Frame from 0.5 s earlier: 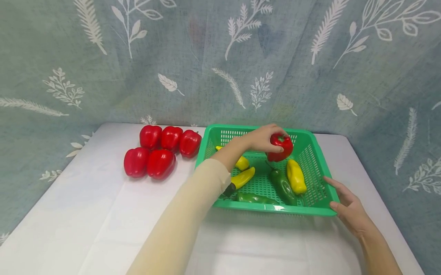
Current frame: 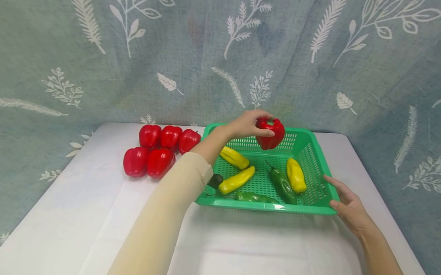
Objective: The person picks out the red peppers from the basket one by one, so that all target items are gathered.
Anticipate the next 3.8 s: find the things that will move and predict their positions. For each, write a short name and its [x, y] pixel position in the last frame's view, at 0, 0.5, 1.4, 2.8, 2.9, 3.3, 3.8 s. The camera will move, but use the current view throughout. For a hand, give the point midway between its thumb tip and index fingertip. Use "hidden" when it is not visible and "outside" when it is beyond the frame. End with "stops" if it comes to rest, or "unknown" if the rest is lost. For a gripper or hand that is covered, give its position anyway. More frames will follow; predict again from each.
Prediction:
red bell pepper: [270, 134] [247, 115] [212, 115] [180, 168] stops
left hand: [265, 128] [240, 108] [203, 107] [174, 162] [174, 161] [176, 157] [177, 163]

